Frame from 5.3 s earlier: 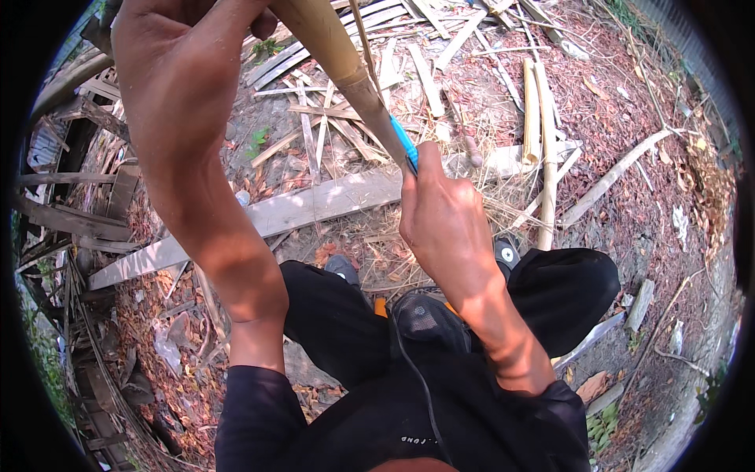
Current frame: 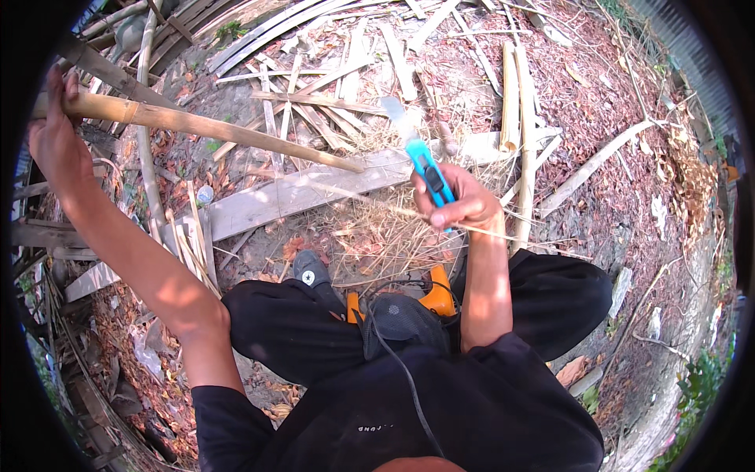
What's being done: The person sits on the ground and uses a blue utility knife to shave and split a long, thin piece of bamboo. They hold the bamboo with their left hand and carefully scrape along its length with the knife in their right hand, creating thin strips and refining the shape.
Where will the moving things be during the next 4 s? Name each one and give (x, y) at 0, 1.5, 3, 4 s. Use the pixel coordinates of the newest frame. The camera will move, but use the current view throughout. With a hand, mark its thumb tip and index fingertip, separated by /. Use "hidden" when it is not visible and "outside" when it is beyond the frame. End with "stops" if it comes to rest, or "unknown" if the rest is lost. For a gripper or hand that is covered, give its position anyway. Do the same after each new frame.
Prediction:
long bamboo strip: (201, 125) (189, 98) (231, 154) (312, 137)
blue utility knife: (426, 169) (436, 176) (341, 190) (374, 185)
right hand: (438, 214)/(421, 189) (429, 181)/(424, 188) (323, 231)/(336, 220) (371, 196)/(380, 199)

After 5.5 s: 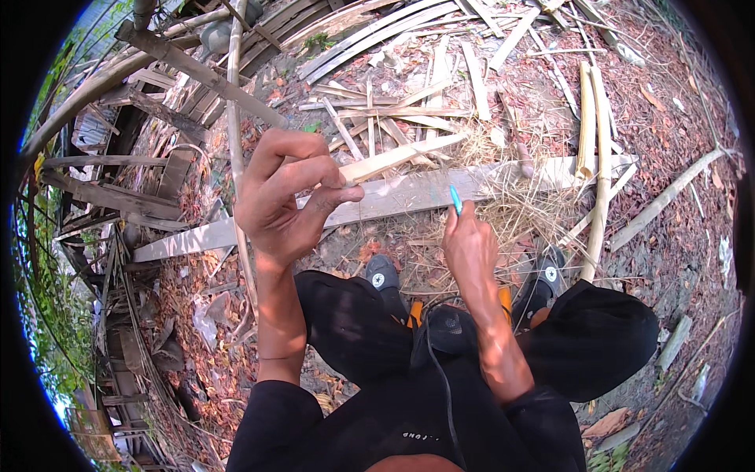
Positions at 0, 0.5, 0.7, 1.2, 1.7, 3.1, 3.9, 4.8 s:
long bamboo strip: (395, 156) (408, 170) (401, 171) (393, 177) (411, 164) (405, 176) (407, 167) (308, 201)
blue utility knife: (455, 199) (420, 238) (432, 219) (413, 230) (427, 210) (472, 227) (473, 193) (426, 230)
left hand: (359, 193)/(335, 173) (358, 219)/(342, 209) (350, 220)/(329, 208) (351, 219)/(332, 207) (355, 219)/(332, 204) (361, 223)/(339, 209) (352, 195)/(308, 175) (112, 265)/(106, 216)
right hand: (451, 224)/(462, 233) (416, 253)/(432, 258) (426, 236)/(440, 238) (423, 238)/(437, 242) (418, 223)/(433, 230) (465, 238)/(470, 249) (466, 196)/(469, 202) (414, 245)/(427, 249)

